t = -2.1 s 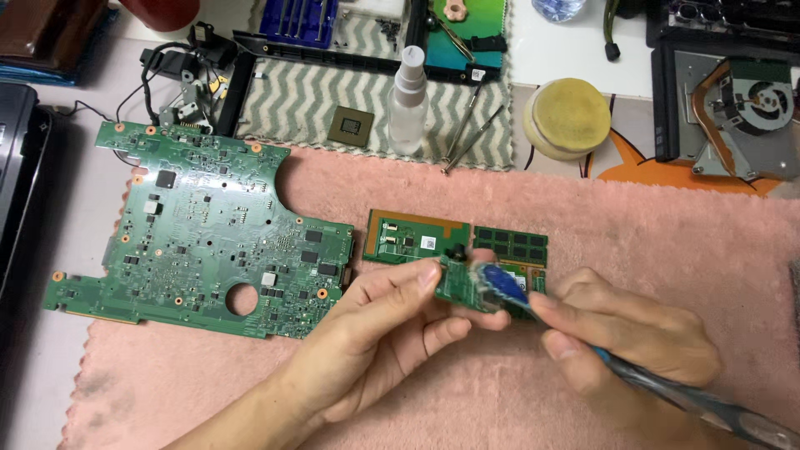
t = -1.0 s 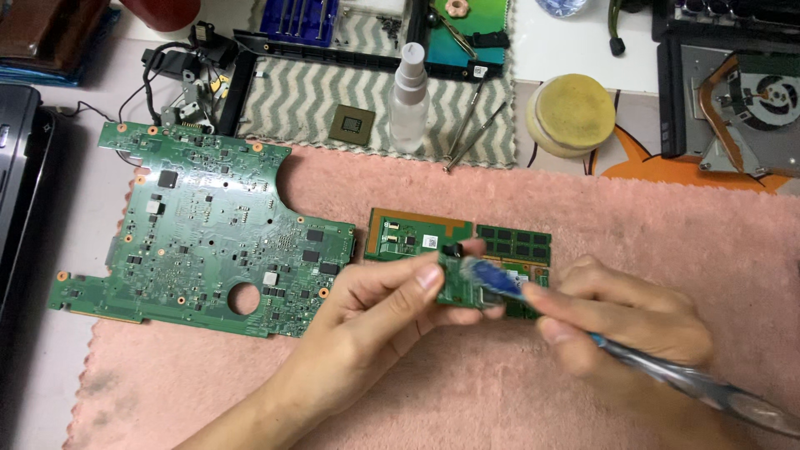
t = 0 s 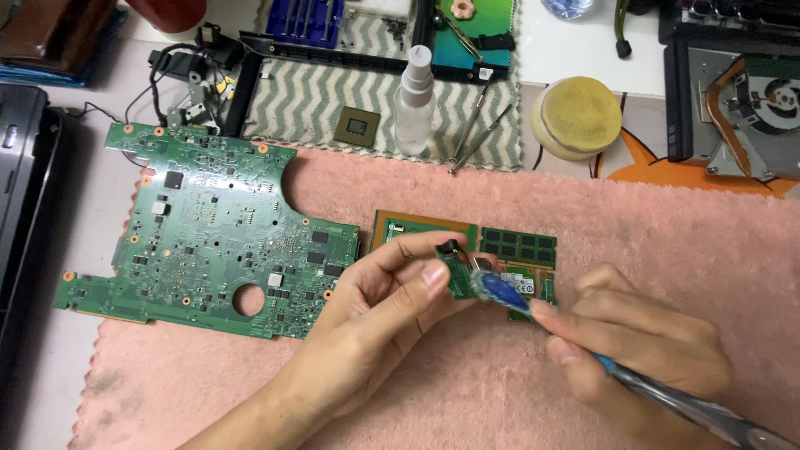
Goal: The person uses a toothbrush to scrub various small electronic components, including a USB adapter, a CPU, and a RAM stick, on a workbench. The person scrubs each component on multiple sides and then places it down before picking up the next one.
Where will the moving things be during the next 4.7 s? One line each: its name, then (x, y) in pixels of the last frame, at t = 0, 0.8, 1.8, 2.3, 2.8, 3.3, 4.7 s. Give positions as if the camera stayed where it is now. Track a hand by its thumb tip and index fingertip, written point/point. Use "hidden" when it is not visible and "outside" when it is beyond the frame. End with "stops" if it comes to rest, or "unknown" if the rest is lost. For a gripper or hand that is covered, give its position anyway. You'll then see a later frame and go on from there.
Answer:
blue and grey toothbrush: (631, 378) (641, 370) (631, 368) (616, 371) (602, 367) (614, 358) (679, 323)
small green USB circuit board: (465, 273) (459, 254) (484, 276) (478, 273) (473, 273) (485, 284) (494, 343)
left hand: (438, 273)/(465, 241) (431, 265)/(450, 223) (461, 289)/(481, 238) (453, 284)/(469, 237) (450, 283)/(467, 238) (462, 293)/(479, 250) (481, 327)/(484, 318)
right hand: (549, 333)/(539, 308) (557, 309)/(553, 279) (561, 316)/(555, 270) (553, 340)/(543, 271) (538, 326)/(527, 276) (558, 329)/(550, 267) (623, 276)/(624, 220)

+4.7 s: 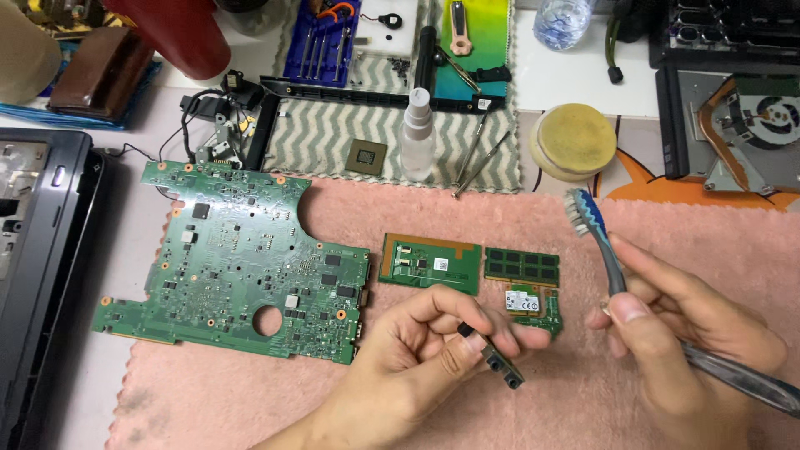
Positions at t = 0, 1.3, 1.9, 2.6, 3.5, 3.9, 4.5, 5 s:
blue and grey toothbrush: (662, 335) (635, 331) (625, 330) (728, 321) hidden hidden hidden hidden
small green USB circuit board: (494, 357) (502, 323) (492, 321) (492, 331) (467, 341) (450, 361) stops
small clear spray bottle: (418, 138) (418, 138) (418, 138) (418, 138) (418, 138) (428, 101) (545, 283) (642, 292)
left hand: (481, 342)/(484, 333) (475, 324)/(527, 315) (447, 301)/(532, 305) (481, 351)/(477, 311) (489, 398)/(466, 338) (463, 428)/(453, 363) (254, 378)/(259, 375) (260, 371)/(263, 372)
right hand: (621, 292)/(619, 239) (600, 299)/(593, 248) (601, 298)/(595, 248) (673, 264)/(677, 185) (498, 232)/(495, 129) (395, 137)/(414, 37) (513, 300)/(499, 259) (611, 308)/(594, 253)

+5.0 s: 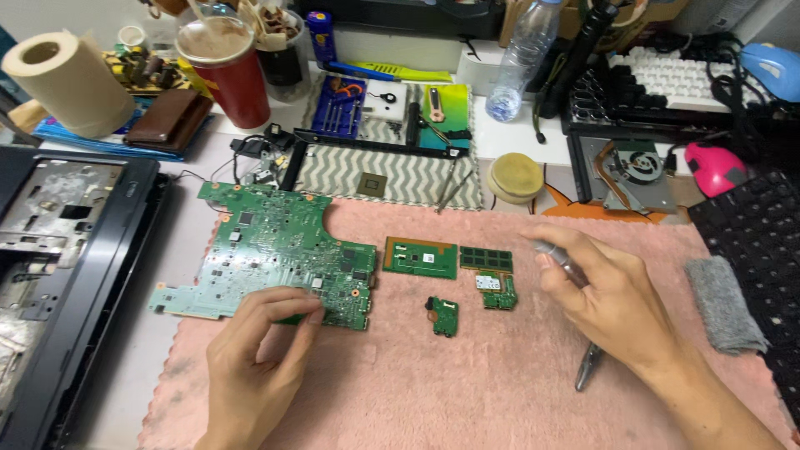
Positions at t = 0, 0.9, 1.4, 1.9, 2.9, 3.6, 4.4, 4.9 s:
blue and grey toothbrush: (592, 355) (592, 355) (592, 355) (592, 355) (592, 355) (592, 355) (617, 307) (622, 293)
small green USB circuit board: (442, 315) (442, 315) (442, 315) (444, 317) (491, 316) (458, 274) (452, 279) (450, 288)
small clear spray bottle: (565, 264) (524, 335) (487, 207) (414, 180) (422, 190) (508, 179) (502, 183) (502, 183)
left hand: (313, 311)/(317, 311) (311, 315)/(314, 312) (404, 353)/(401, 305) (436, 344)/(455, 289) (489, 331)/(492, 280) (446, 264)/(470, 253) (448, 275)/(463, 250) (445, 304)/(453, 268)
right hand: (544, 267)/(531, 234) (506, 341)/(488, 313) (475, 219)/(466, 198) (405, 175)/(409, 149) (413, 215)/(419, 145) (494, 188)/(531, 197) (628, 295)/(590, 291) (625, 313)/(607, 301)

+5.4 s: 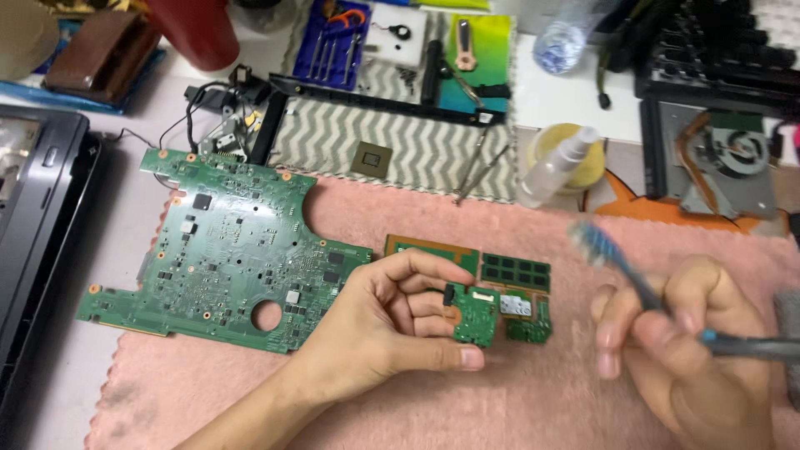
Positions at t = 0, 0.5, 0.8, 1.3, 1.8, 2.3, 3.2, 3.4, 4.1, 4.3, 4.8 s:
blue and grey toothbrush: (700, 335) (628, 349) (619, 349) (619, 352) (632, 357) (632, 374) (637, 379) (633, 384) (641, 370) (630, 375) (628, 355)
small green USB circuit board: (474, 314) (484, 308) (483, 312) (480, 301) (484, 303) (486, 306) (491, 308) (494, 306) (493, 301) (499, 310) (498, 318)
left hand: (473, 364)/(465, 287) (484, 357)/(498, 286) (484, 360)/(500, 285) (478, 349)/(492, 270) (482, 349)/(494, 274) (486, 353)/(497, 282) (485, 352)/(499, 280) (488, 355)/(504, 278) (486, 347)/(493, 269) (498, 361)/(505, 285) (498, 364)/(501, 284)
right hand: (644, 320)/(687, 331) (564, 332)/(553, 307) (550, 330)/(544, 310) (550, 318)/(548, 309) (551, 328)/(543, 314) (549, 348)/(537, 336) (542, 340)/(533, 337) (540, 349)/(529, 343) (557, 345)/(550, 339) (546, 357)/(538, 350) (549, 333)/(545, 319)

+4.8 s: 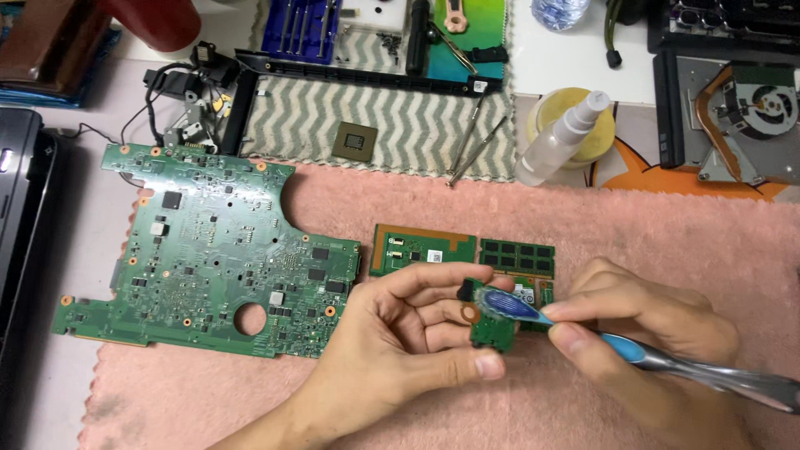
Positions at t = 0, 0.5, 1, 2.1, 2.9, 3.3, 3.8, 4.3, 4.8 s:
blue and grey toothbrush: (638, 354) (631, 366) (630, 361) (596, 366) (599, 365) (588, 375) (610, 361) (589, 362) (603, 375)
small green USB circuit board: (491, 318) (496, 334) (504, 339) (444, 298) (451, 326) (466, 338) (465, 341) (466, 348) (465, 350)
left hand: (492, 370)/(494, 277) (504, 388)/(480, 309) (503, 409)/(488, 300) (482, 337)/(437, 235) (483, 374)/(447, 250) (491, 391)/(475, 276) (488, 385)/(472, 278) (489, 389)/(472, 285) (495, 391)/(482, 284)
right hand: (549, 328)/(544, 314) (546, 354)/(534, 343) (540, 344)/(530, 331) (531, 341)/(519, 313) (534, 359)/(520, 346) (511, 372)/(504, 364) (551, 358)/(543, 354) (532, 359)/(508, 348) (550, 357)/(529, 348)

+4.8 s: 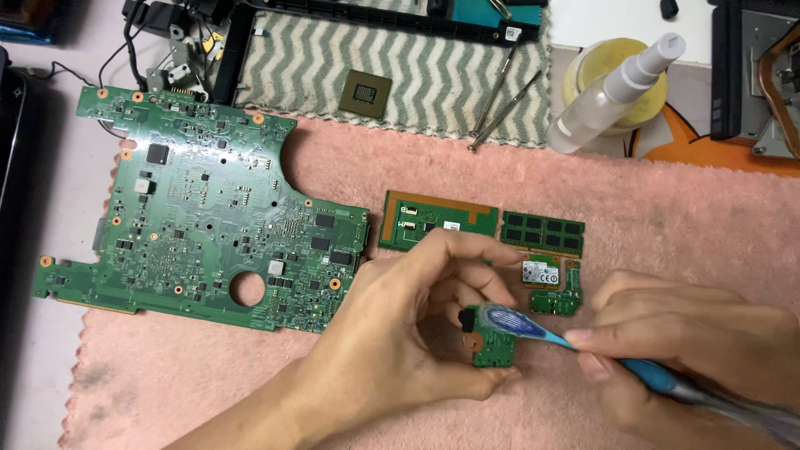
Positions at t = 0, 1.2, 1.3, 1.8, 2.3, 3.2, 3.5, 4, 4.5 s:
blue and grey toothbrush: (650, 373) (655, 354) (657, 358) (681, 345) (675, 362) (704, 306) (706, 318) (701, 324) (690, 323)
small green USB circuit board: (490, 336) (493, 329) (493, 323) (498, 328) (504, 340) (431, 99) (437, 76) (442, 91) (427, 95)
left hand: (523, 383)/(514, 263) (523, 387)/(509, 262) (522, 381)/(504, 259) (525, 392)/(503, 255) (527, 396)/(510, 274) (452, 134)/(459, 55) (463, 121)/(467, 15) (429, 131)/(477, 39) (404, 132)/(455, 35)
right hand: (584, 347)/(564, 337) (577, 338)/(555, 337) (579, 339)/(558, 336) (610, 337)/(586, 320) (598, 354)/(575, 347) (627, 263)/(614, 260) (627, 275)/(613, 271) (622, 283)/(611, 282) (612, 284)/(600, 283)

